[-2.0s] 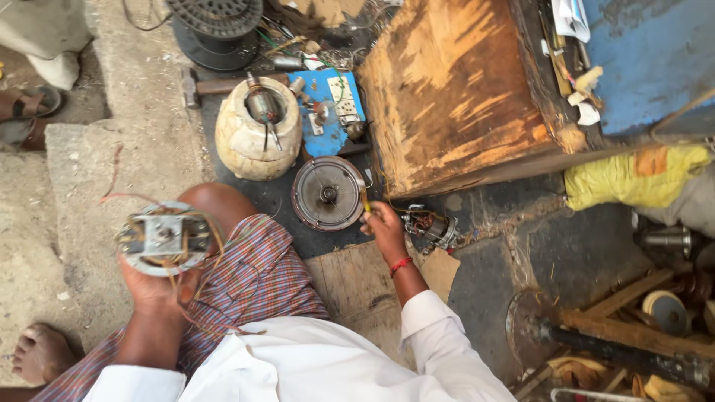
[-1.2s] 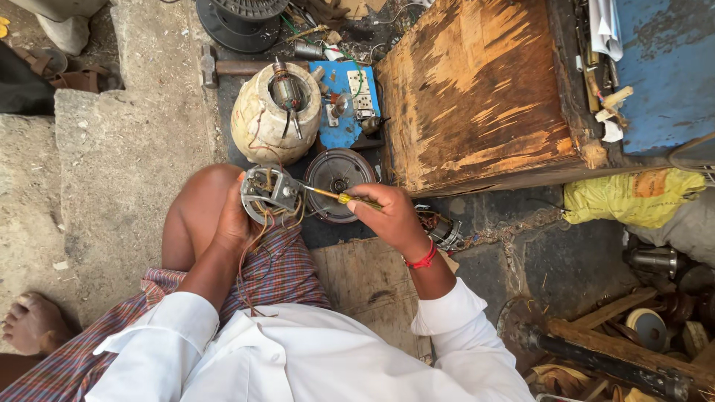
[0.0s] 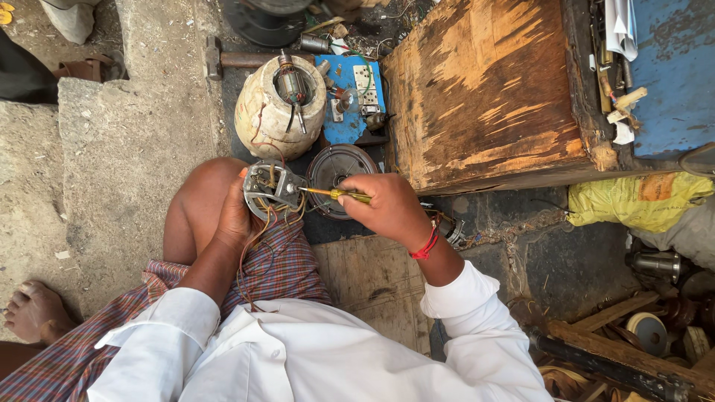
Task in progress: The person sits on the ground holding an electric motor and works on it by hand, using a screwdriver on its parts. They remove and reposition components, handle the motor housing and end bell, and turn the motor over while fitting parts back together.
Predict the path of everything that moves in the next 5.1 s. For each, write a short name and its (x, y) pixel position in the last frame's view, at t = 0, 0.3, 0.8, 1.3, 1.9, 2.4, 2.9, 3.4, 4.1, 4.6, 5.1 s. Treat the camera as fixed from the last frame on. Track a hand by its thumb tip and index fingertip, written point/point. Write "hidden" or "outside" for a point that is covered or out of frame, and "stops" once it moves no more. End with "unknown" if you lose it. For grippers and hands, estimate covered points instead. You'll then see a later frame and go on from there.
motor stator with bracket and wires: (271, 189) (270, 189) (263, 195) (262, 194) (264, 188) (274, 184) (281, 189) (288, 191) (298, 188) (303, 187) (295, 181)
yellow screwdriver: (335, 193) (333, 194) (323, 198) (311, 196) (330, 175) (339, 196) (354, 203) (358, 204) (367, 188) (372, 187) (355, 196)
left hand: (243, 169)/(269, 170) (242, 170)/(267, 171) (235, 175)/(260, 176) (232, 173)/(261, 176) (232, 171)/(260, 172) (269, 189)/(253, 161) (301, 209)/(253, 161) (305, 213)/(259, 164) (316, 210)/(270, 162) (268, 172)/(298, 173) (261, 169)/(307, 173)
right hand: (341, 199)/(341, 190) (340, 201)/(340, 191) (331, 200)/(333, 198) (321, 205)/(321, 196) (337, 185)/(339, 173) (344, 205)/(343, 193) (357, 211)/(357, 200) (359, 211)/(359, 200) (361, 197)/(357, 195) (377, 199)/(368, 194) (361, 209)/(357, 198)

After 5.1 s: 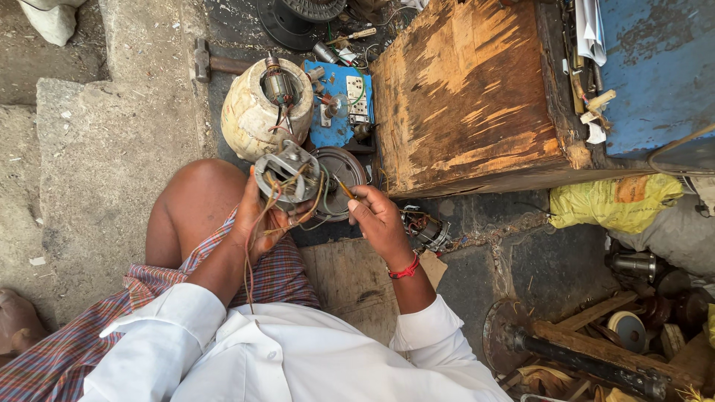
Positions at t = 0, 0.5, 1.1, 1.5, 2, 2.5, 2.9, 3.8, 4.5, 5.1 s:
motor stator with bracket and wires: (287, 176) (276, 186) (271, 163) (292, 152) (290, 157) (312, 185) (310, 187) (332, 217) (279, 207) (271, 196)
yellow screwdriver: (347, 192) (343, 206) (377, 191) (322, 232) (336, 224) (380, 186) (364, 196) (375, 201) (400, 168) (381, 214)
left hand: (254, 164)/(299, 169) (247, 172)/(287, 178) (245, 155)/(288, 160) (266, 147)/(307, 147) (257, 149)/(296, 150) (284, 174)/(293, 167) (306, 186)/(288, 159) (302, 212)/(317, 211) (255, 206)/(278, 188) (246, 186)/(274, 178)
right hand: (353, 205)/(349, 194) (347, 216)/(344, 202) (367, 194)/(369, 181) (315, 213)/(313, 212) (329, 203)/(328, 205) (362, 189)/(361, 172) (333, 208)/(341, 173) (354, 205)/(336, 188) (382, 176)/(370, 169) (361, 209)/(361, 214)

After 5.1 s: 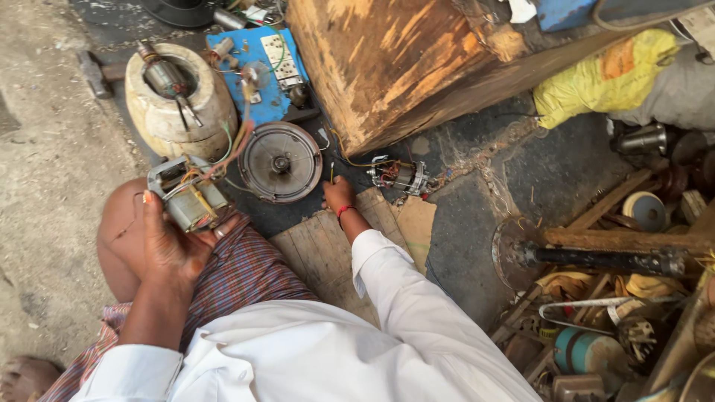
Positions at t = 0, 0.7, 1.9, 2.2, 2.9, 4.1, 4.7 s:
motor stator with bracket and wires: (190, 194) (210, 181) (228, 186) (223, 190) (222, 194) (219, 191) (215, 191)
yellow screwdriver: (332, 175) hidden (318, 193) stops
round metal end bell: (419, 179) (419, 179) (419, 179) (417, 180) (414, 180) (431, 198) (411, 195)
left hand: (144, 194)/(192, 173) (166, 181)/(211, 166) (197, 183)/(225, 166) (197, 188)/(221, 170) (193, 190)/(221, 172) (191, 190)/(220, 172) (182, 190)/(212, 168)
right hand: (319, 176)/(322, 181) (306, 182)/(320, 177) (401, 190)/(406, 186) (406, 190)/(429, 162) (404, 197)/(420, 156) (427, 200)/(447, 183) (408, 202)/(418, 171)

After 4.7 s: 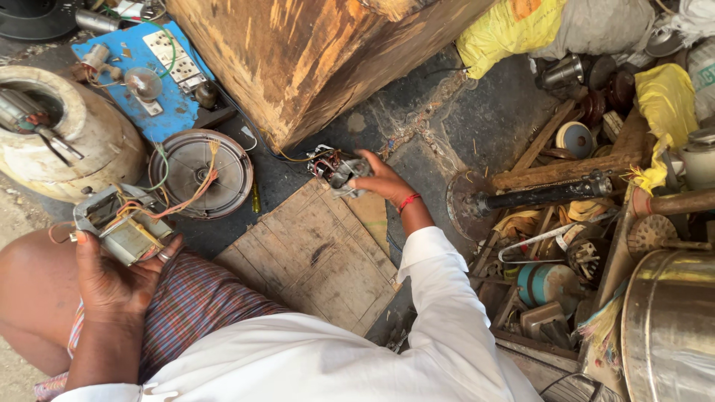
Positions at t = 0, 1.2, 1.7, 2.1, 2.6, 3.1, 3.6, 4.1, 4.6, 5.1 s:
motor stator with bracket and wires: (125, 227) (34, 212) (29, 215) (46, 211) (46, 208) (43, 218) (74, 238) (85, 240) (88, 241) (98, 222)
round metal end bell: (352, 176) (161, 230) (151, 230) (126, 233) (121, 228) (153, 228) (275, 223) (279, 235) (278, 240) (291, 247)
left hand: (78, 237)/(117, 201) outside/(20, 186) outside/(14, 187) outside/(21, 189) outside/(27, 186) outside/(21, 197) (4, 260)/(66, 217) (23, 265)/(70, 223) (41, 256)/(70, 223) (31, 244)/(83, 199)
right hand: (350, 184)/(354, 150) (175, 237)/(160, 175) (164, 237)/(150, 174) (135, 237)/(125, 173) (129, 240)/(120, 172) (174, 242)/(162, 172) (279, 236)/(285, 192) (277, 257)/(284, 209) (277, 269)/(287, 213) (288, 261)/(297, 203)

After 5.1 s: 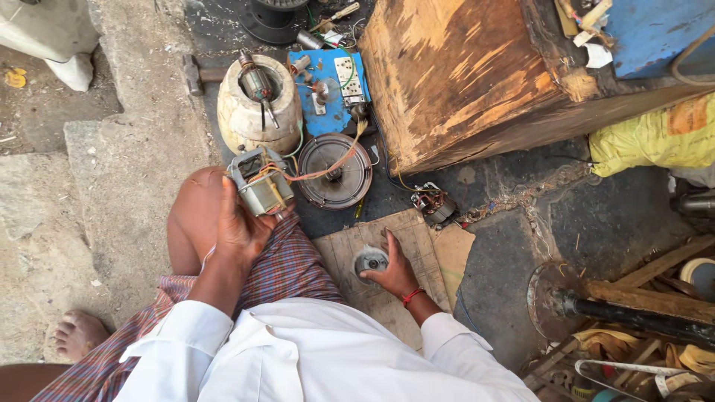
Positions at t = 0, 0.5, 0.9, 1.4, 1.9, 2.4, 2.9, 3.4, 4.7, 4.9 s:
motor stator with bracket and wires: (261, 182) (263, 182) (268, 183) (286, 185) (310, 171) (270, 191) (259, 194) (265, 197) (246, 206) (239, 208)
left hand: (223, 180)/(258, 163) (224, 179)/(259, 163) (231, 178)/(266, 164) (248, 183)/(279, 168) (232, 194)/(246, 193) (234, 170)/(250, 167) (216, 181)/(254, 182) (222, 184)/(248, 182) (201, 183)/(238, 181) (198, 184)/(227, 182)
right hand: (362, 276)/(389, 229) (366, 267)/(389, 232) (361, 235)/(379, 206) (287, 210)/(309, 174) (328, 176)/(326, 152) (286, 173)/(283, 181) (273, 163)/(272, 174) (288, 174)/(285, 165) (272, 231)/(235, 182) (260, 241)/(229, 194)

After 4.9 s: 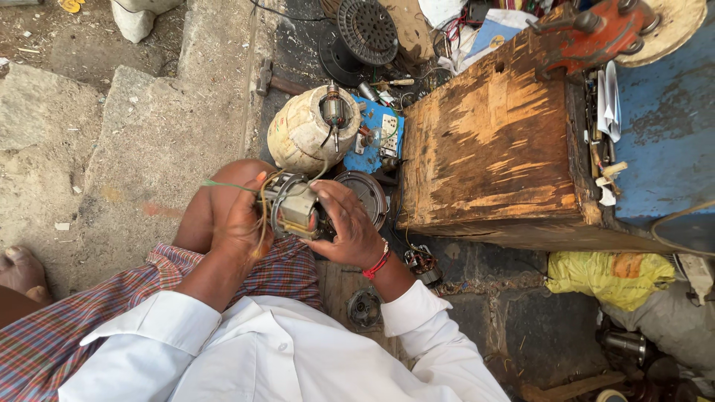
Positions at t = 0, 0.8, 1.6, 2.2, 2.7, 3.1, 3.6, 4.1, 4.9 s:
motor stator with bracket and wires: (294, 207) (290, 209) (295, 207) (291, 205) (286, 209) (302, 220) (293, 219) (293, 222) (295, 226)
round metal end bell: (364, 308) (364, 308) (364, 308) (364, 308) (364, 308) (364, 308) (364, 312) (347, 310) (354, 309)
left hand: (260, 173)/(281, 181) (249, 174)/(278, 173) (255, 176)/(286, 179) (253, 180)/(289, 184) (261, 185)/(297, 192) (280, 189)/(308, 199) (270, 188)/(301, 198) (271, 193)/(302, 201) (274, 199)/(300, 206)
right hand: (300, 241)/(319, 193) (303, 235)/(322, 199) (299, 242)/(322, 186) (286, 242)/(319, 179) (409, 262)/(417, 247) (379, 309)/(385, 302) (369, 310)/(369, 301) (357, 318)/(354, 301) (368, 297)/(361, 298)

